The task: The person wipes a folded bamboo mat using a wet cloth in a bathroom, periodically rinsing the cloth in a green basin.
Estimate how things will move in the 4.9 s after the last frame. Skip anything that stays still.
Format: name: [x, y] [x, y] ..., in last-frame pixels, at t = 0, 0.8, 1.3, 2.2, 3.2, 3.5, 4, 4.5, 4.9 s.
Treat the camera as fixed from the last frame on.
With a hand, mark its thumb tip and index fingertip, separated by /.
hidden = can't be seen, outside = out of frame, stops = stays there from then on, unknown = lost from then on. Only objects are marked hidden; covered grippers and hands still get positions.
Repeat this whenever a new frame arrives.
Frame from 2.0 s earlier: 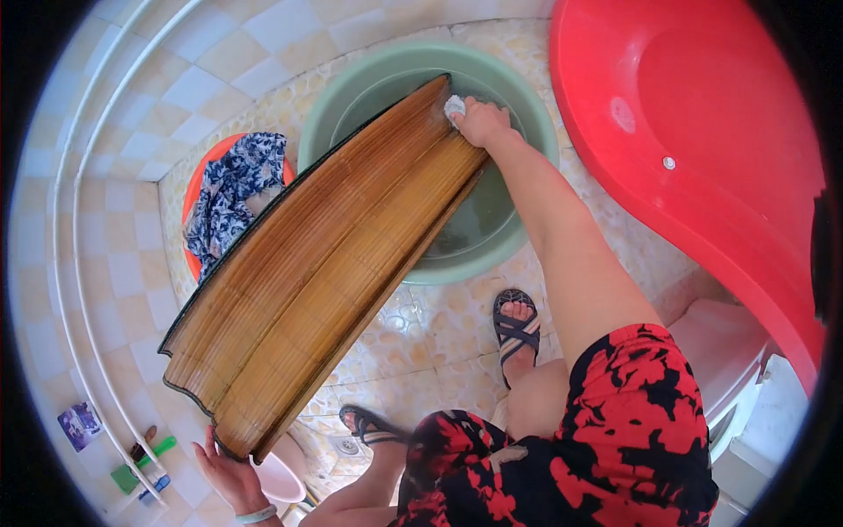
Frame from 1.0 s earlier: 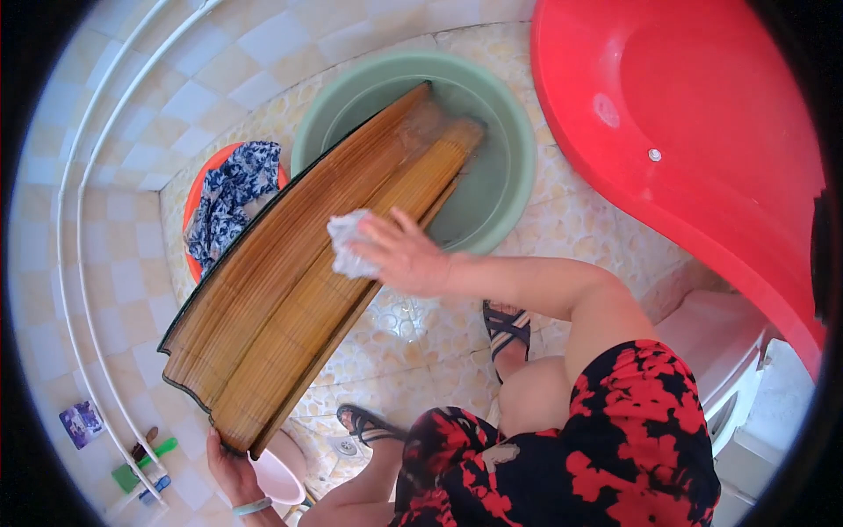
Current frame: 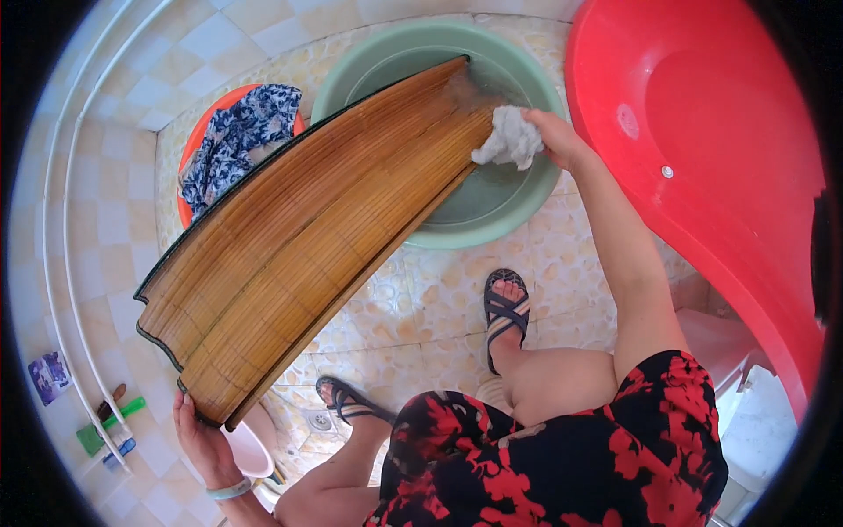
folded bamboo mat: [316, 231] [319, 232] [281, 266] [264, 251] [262, 256] [258, 289] [271, 274] [281, 227] [301, 232]
small white cloth: [510, 138] [500, 112] [344, 177] [230, 295] [283, 284] [318, 298] [335, 294] [298, 305] [316, 295]
left hand: [180, 400]/[183, 381] [187, 399]/[183, 382] [191, 396]/[187, 377] [203, 394]/[195, 368] [232, 409]/[200, 377] [237, 430]/[216, 425] [190, 424]/[190, 394] [172, 416]/[169, 388] [188, 398]/[191, 381]
right hand: [521, 112]/[507, 116] [505, 105]/[502, 98] [348, 198]/[348, 185] [243, 298]/[244, 286] [297, 309]/[281, 275] [353, 309]/[307, 293] [359, 304]/[315, 285] [323, 314]/[298, 308] [349, 331]/[329, 302]

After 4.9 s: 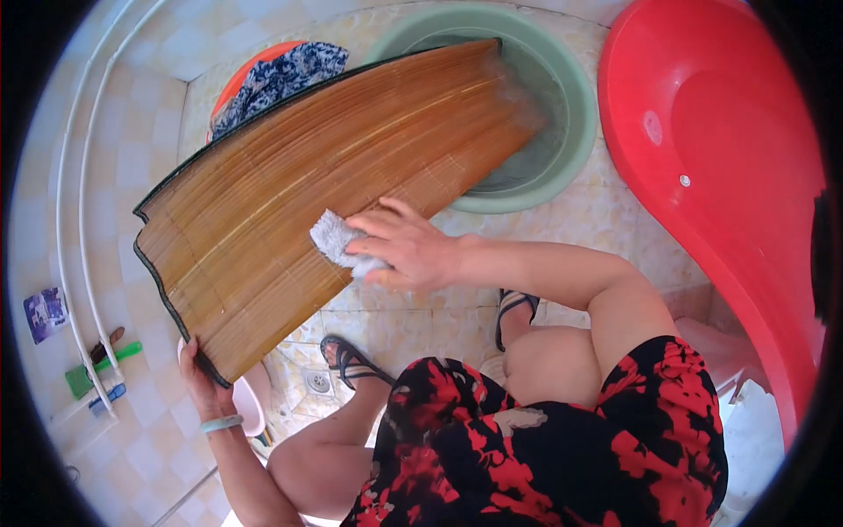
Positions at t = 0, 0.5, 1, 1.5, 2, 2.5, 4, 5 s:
folded bamboo mat: [329, 184] [331, 181] [328, 192] [299, 208] [289, 209] [278, 225] [329, 194] [267, 225]
small white cloth: [342, 242] [501, 131] [531, 118] [437, 134] [211, 309] [324, 214] [519, 93] [209, 334]
left hand: [191, 342]/[196, 325] [189, 332]/[200, 321] [194, 335]/[205, 323] [190, 327]/[208, 310] [200, 330]/[213, 315] [204, 329]/[218, 312] [192, 346]/[206, 328] [206, 330]/[211, 315]
right hand: [370, 282]/[354, 250] [500, 120]/[503, 109] [527, 94]/[535, 88] [440, 158]/[434, 135] [231, 344]/[209, 328] [335, 245]/[319, 224] [516, 88]/[529, 81] [225, 356]/[204, 350]

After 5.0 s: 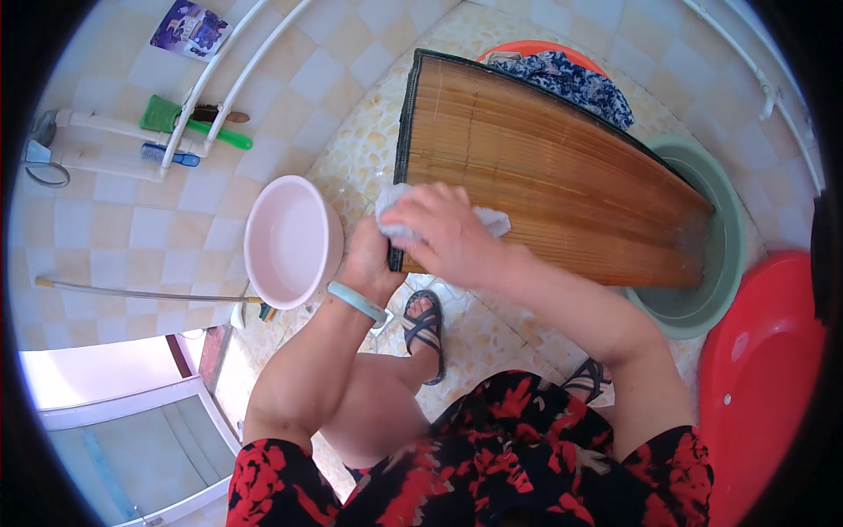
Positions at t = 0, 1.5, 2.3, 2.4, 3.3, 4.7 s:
folded bamboo mat: [547, 191] [550, 195] [563, 196] [563, 195] [548, 197] [561, 198]
small white cloth: [411, 211] [664, 236] [638, 251] [600, 238] [683, 250] [616, 168]
left hand: [394, 202]/[415, 196] [355, 188]/[368, 186] [372, 185]/[376, 189] [372, 185]/[377, 189] [359, 192]/[373, 188] [365, 185]/[382, 186]
right hand: [404, 240]/[390, 217] [659, 241]/[657, 236] [619, 261]/[625, 244] [575, 256]/[580, 234] [682, 249]/[689, 249] [616, 189]/[624, 175]

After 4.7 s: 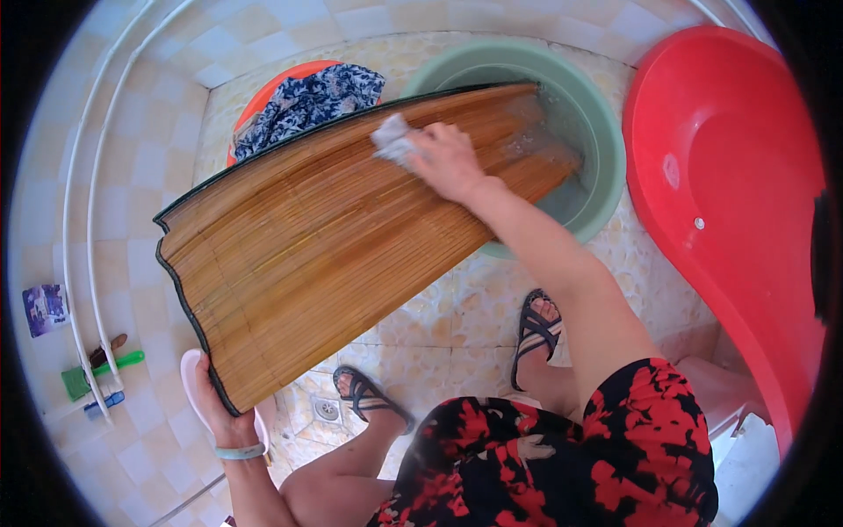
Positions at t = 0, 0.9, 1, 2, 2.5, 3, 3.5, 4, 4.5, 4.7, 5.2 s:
folded bamboo mat: [362, 217] [339, 236] [331, 240] [307, 251] [333, 235] [363, 226] [363, 233] [345, 251] [327, 257] [329, 253] [355, 253]
small white cloth: [394, 141] [508, 123] [495, 127] [356, 234] [301, 269] [348, 294] [544, 128] [534, 114] [380, 170] [249, 251] [293, 232]
left hand: [202, 356]/[215, 343] [204, 339]/[218, 325] [205, 340]/[218, 326] [221, 337]/[226, 310] [203, 331]/[231, 308] [213, 336]/[230, 324] [210, 354]/[217, 342] [199, 333]/[220, 323] [216, 335]/[222, 324] [220, 328]/[224, 313] [219, 349]/[220, 328]
right hand: [409, 160]/[408, 139] [514, 132]/[517, 116] [503, 139]/[503, 121] [363, 255]/[362, 237] [312, 294]/[310, 275] [374, 330]/[348, 306] [535, 142]/[546, 132] [527, 112]/[530, 107] [365, 202]/[370, 172] [259, 288]/[245, 260] [309, 268]/[291, 244]

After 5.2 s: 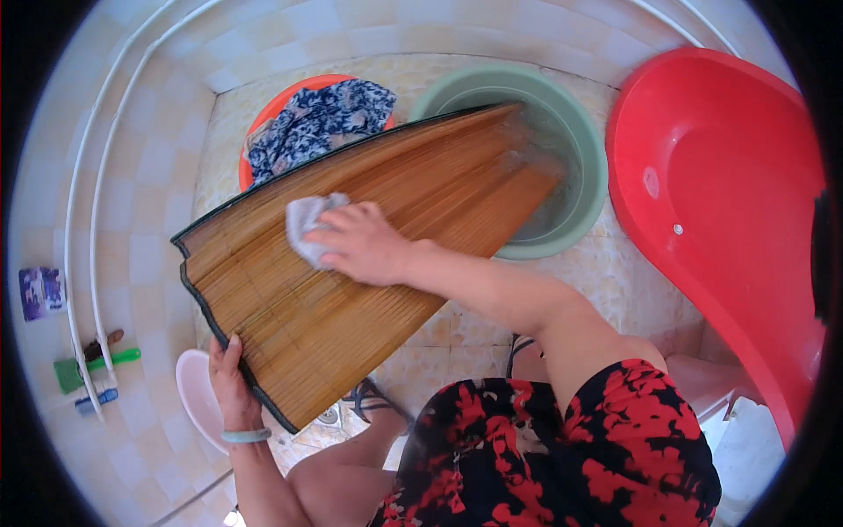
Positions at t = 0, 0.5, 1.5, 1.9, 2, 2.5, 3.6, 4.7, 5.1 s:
folded bamboo mat: [369, 250] [367, 246] [378, 264] [375, 284] [374, 282] [363, 277] [385, 265] [396, 261] [386, 260]
small white cloth: [314, 227] [498, 131] [480, 113] [440, 156] [404, 177] [221, 317] [513, 118] [195, 314] [326, 232]
left hand: [233, 337]/[233, 317] [208, 326]/[223, 319] [249, 379]/[248, 366] [221, 359]/[243, 344] [236, 347]/[251, 341] [252, 355]/[253, 336] [215, 346]/[227, 331] [184, 356]/[219, 321] [225, 347]/[230, 328]
right hand: [327, 261]/[312, 238] [491, 138]/[498, 129] [485, 126]/[487, 114] [436, 169]/[435, 159] [409, 192]/[405, 183] [244, 333]/[233, 322] [512, 132]/[514, 129] [211, 337]/[207, 312] [348, 267]/[328, 233]

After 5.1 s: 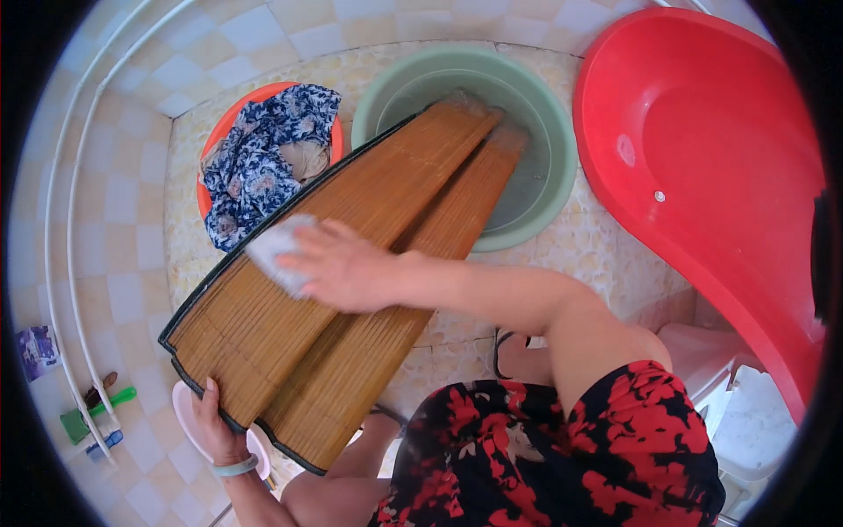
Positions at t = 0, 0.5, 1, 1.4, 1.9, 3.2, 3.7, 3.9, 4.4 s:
folded bamboo mat: [349, 270] [351, 276] [332, 293] [316, 310] [348, 282] [340, 276] [346, 300] [363, 291] [362, 302]
small white cloth: [281, 253] [495, 111] [475, 128] [424, 158] [226, 348] [490, 114] [478, 151] [485, 171] [487, 168]
left hand: [204, 382]/[208, 361] [198, 400]/[195, 379] [209, 392]/[202, 369] [214, 375]/[209, 351] [177, 368]/[201, 341] [219, 400]/[195, 379] [255, 415]/[244, 400] [275, 420]/[261, 398] [230, 404]/[230, 383]
right hand: [307, 285]/[283, 253] [483, 125]/[494, 113] [466, 109]/[476, 101] [415, 177]/[421, 149] [248, 410]/[219, 375] [487, 106]/[492, 98] [479, 135]/[457, 113] [495, 173]/[469, 152] [502, 176]/[471, 146]

